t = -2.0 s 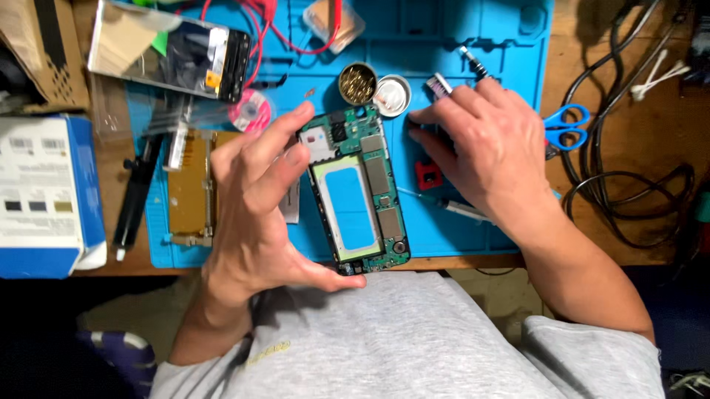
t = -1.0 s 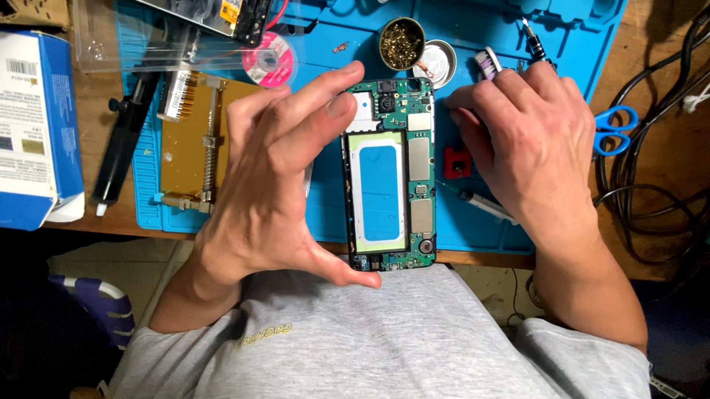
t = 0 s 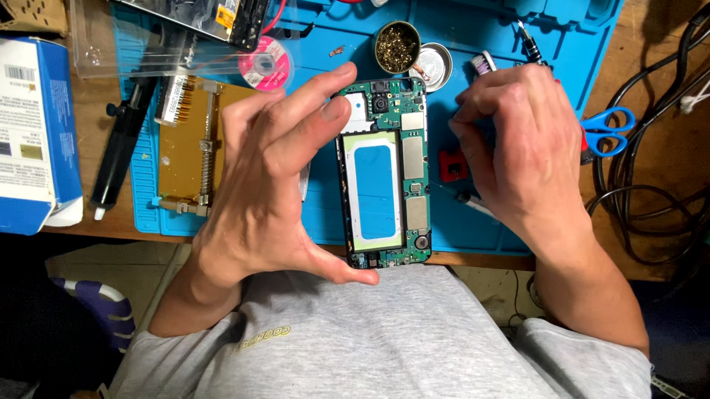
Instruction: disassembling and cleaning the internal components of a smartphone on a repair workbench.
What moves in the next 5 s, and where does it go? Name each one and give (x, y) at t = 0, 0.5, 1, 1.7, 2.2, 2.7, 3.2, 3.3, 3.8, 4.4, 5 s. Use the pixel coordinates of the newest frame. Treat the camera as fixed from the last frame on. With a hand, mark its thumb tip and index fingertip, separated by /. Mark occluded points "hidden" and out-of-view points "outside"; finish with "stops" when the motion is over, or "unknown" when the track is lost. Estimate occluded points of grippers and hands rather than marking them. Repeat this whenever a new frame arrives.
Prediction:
tiny copper-coloured phone part: hidden hidden hidden hidden hidden hidden (455, 160) (454, 160) (450, 182) (463, 208) hidden
left hand: (380, 295)/(340, 114) (389, 296)/(346, 120) (389, 296)/(358, 134) (392, 295)/(360, 140) (394, 295)/(361, 142) (390, 292)/(358, 137) (390, 293)/(354, 137) (392, 292)/(357, 136) (391, 290)/(353, 134) (392, 289)/(347, 134) (392, 283)/(341, 126)
right hand: (464, 110)/(475, 112) (455, 117)/(456, 118) (442, 128)/(462, 131) (444, 143)/(465, 142) (443, 146)/(466, 158) (441, 148)/(471, 154) (444, 152)/(472, 164) (443, 154)/(472, 163) (445, 182)/(469, 179) (453, 210)/(469, 210) (470, 168)/(508, 193)

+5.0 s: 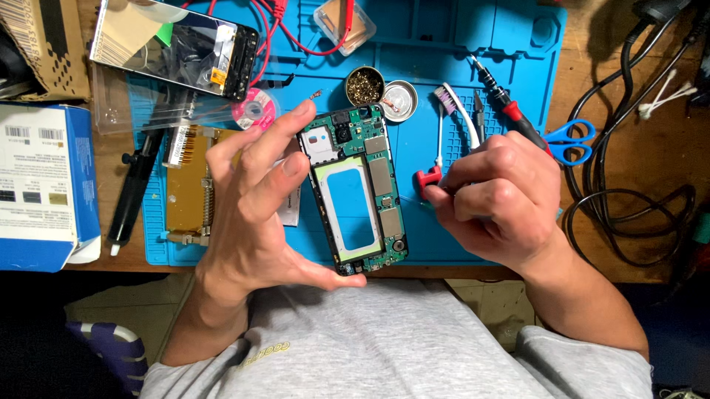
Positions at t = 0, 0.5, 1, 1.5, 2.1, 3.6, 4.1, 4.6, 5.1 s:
smartphone frame with green circuit board: (354, 192) (324, 160) (322, 164) (320, 165) (317, 168) (373, 213) (376, 219) (370, 203) (372, 203)
left hand: (372, 294)/(303, 159) (371, 260)/(249, 132) (367, 262)/(255, 132) (367, 266)/(250, 132) (367, 267)/(250, 138) (381, 304)/(341, 201) (379, 315)/(339, 201) (382, 296)/(330, 186) (383, 295)/(345, 189)
right hand: (427, 184)/(461, 203) (424, 172)/(448, 198) (420, 164)/(419, 166) (403, 179)/(407, 180) (416, 171)/(426, 170) (412, 212)/(426, 215) (417, 218)/(422, 222) (405, 226)/(405, 230) (409, 226)/(423, 230)

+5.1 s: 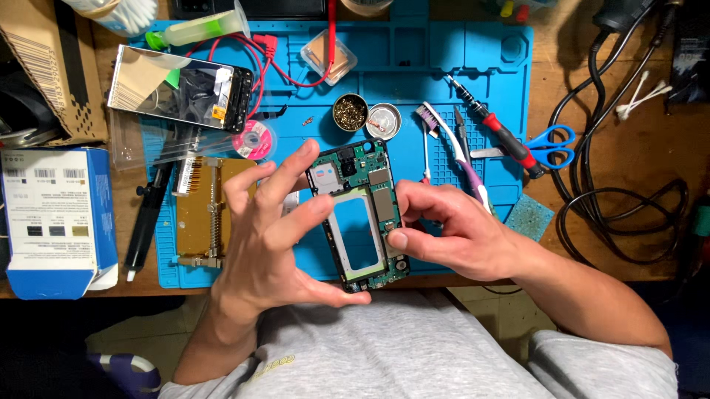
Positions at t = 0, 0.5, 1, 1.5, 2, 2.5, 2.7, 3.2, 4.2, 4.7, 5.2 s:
smartphone frame with green circuit board: (358, 216) (362, 177) (370, 170) (369, 185) (366, 213) (388, 232) (393, 233) (381, 240) (306, 210) (259, 201) (222, 211)
left hand: (377, 304)/(331, 204) (377, 249)/(370, 198) (379, 256)/(369, 207) (363, 237)/(336, 222) (341, 221)/(325, 200) (363, 233)/(350, 204) (367, 237)/(355, 203) (360, 230)/(354, 207) (284, 221)/(256, 201) (243, 221)/(207, 186) (200, 231)/(162, 204)
right hand: (393, 235)/(408, 238) (388, 217)/(409, 207) (403, 213)/(407, 192) (380, 248)/(381, 223) (401, 214)/(428, 136) (391, 214)/(384, 205) (388, 213)/(384, 213) (410, 186)/(383, 168) (448, 146)/(463, 142) (458, 142)/(469, 152) (422, 164)/(464, 168)

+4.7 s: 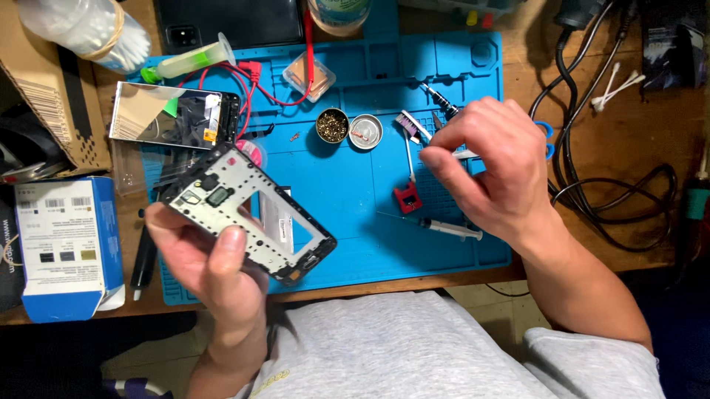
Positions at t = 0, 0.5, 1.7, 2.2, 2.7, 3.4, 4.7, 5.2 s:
smartphone frame with green circuit board: (246, 214) (213, 225) (315, 239) (322, 239) stops
clear syringe with green needle: (449, 228) (449, 228) (416, 190) (398, 197) (398, 195) (390, 200) (379, 217) (379, 217)
purple and white toothbrush: (417, 127) (417, 127) (417, 127) (417, 127) (417, 127) (417, 127) (381, 200) (375, 197)
left hand: (232, 233)/(198, 203) (193, 246)/(158, 223) (297, 238)/(274, 231) (307, 239)/(290, 225) (306, 237)/(289, 223) (305, 237)/(279, 226) (305, 241)/(289, 226) (306, 240)/(286, 225)
right hand: (425, 145)/(439, 154) (398, 169)/(440, 170) (417, 200)/(423, 173) (417, 194)/(409, 186) (411, 191)/(405, 186) (396, 206)/(409, 180) (398, 196)/(408, 197) (388, 193)/(399, 193)

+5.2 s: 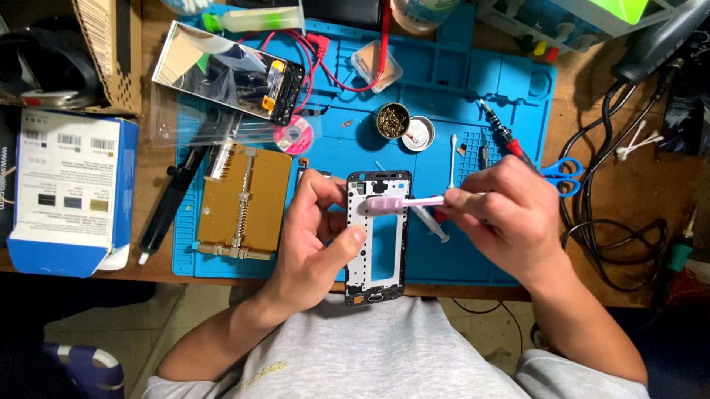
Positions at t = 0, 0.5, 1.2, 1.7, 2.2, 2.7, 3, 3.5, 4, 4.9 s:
smartphone frame with green circuit board: (377, 237) (375, 238) (379, 241) (378, 242) (377, 240) (379, 241) (379, 241) (378, 239) (286, 212) (254, 211)
purple and white toothbrush: (435, 201) (446, 199) (454, 205) (438, 213) (458, 203) (433, 215) (436, 211) (445, 210) (502, 173) (490, 169)
left hand: (361, 231)/(339, 212) (360, 233)/(337, 214) (363, 233)/(341, 217) (364, 234)/(342, 217) (361, 233)/(336, 219) (363, 235)/(340, 219) (361, 235)/(341, 218) (361, 233)/(336, 219) (264, 229)/(230, 191) (233, 225)/(196, 196)
right hand: (445, 199)/(457, 201) (454, 198)/(470, 202) (458, 201)/(469, 204) (443, 210)/(452, 208) (465, 202)/(477, 202) (435, 213)/(446, 210) (442, 209)/(454, 207) (452, 206)/(459, 204) (503, 176)/(521, 185) (380, 223)/(394, 200)

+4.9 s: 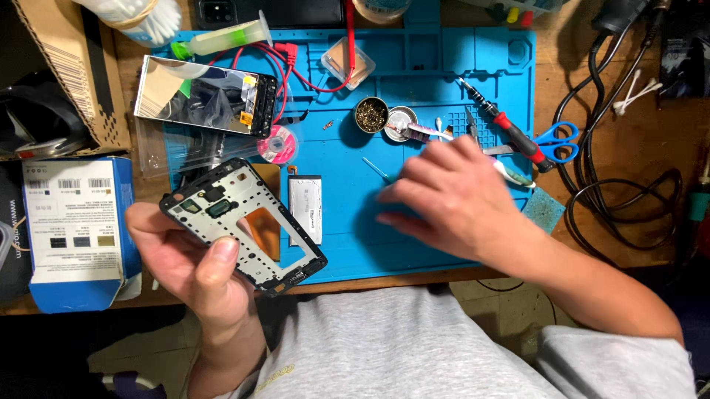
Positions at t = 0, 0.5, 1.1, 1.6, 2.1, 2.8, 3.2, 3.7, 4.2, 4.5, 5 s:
smartphone frame with green circuit board: (244, 226) (246, 229) (248, 228) (256, 226) (324, 227) (336, 236) (322, 237) (364, 254) (422, 291) (403, 297) (395, 289)
flat silver phone battery: (305, 208) (302, 210) (302, 214) (362, 231) (464, 229) (390, 226) (375, 225) (357, 225) stops
left hand: (224, 242)/(186, 220) (227, 249)/(188, 227) (229, 248)/(191, 227) (235, 243)/(197, 226) (306, 236)/(271, 219) (319, 247)/(288, 219) (309, 248)/(274, 221) (360, 271)/(321, 256) (392, 298)/(384, 321) (376, 308)/(367, 331) (367, 294)/(360, 317)
right hand: (374, 218)/(384, 194) (319, 238)/(299, 188) (314, 232)/(295, 184) (384, 235)/(393, 224) (483, 234)/(512, 221) (389, 216)/(386, 197) (343, 233)/(343, 213) (426, 190)/(439, 178) (391, 203)/(399, 193) (368, 189)/(376, 171) (331, 120)/(353, 125)

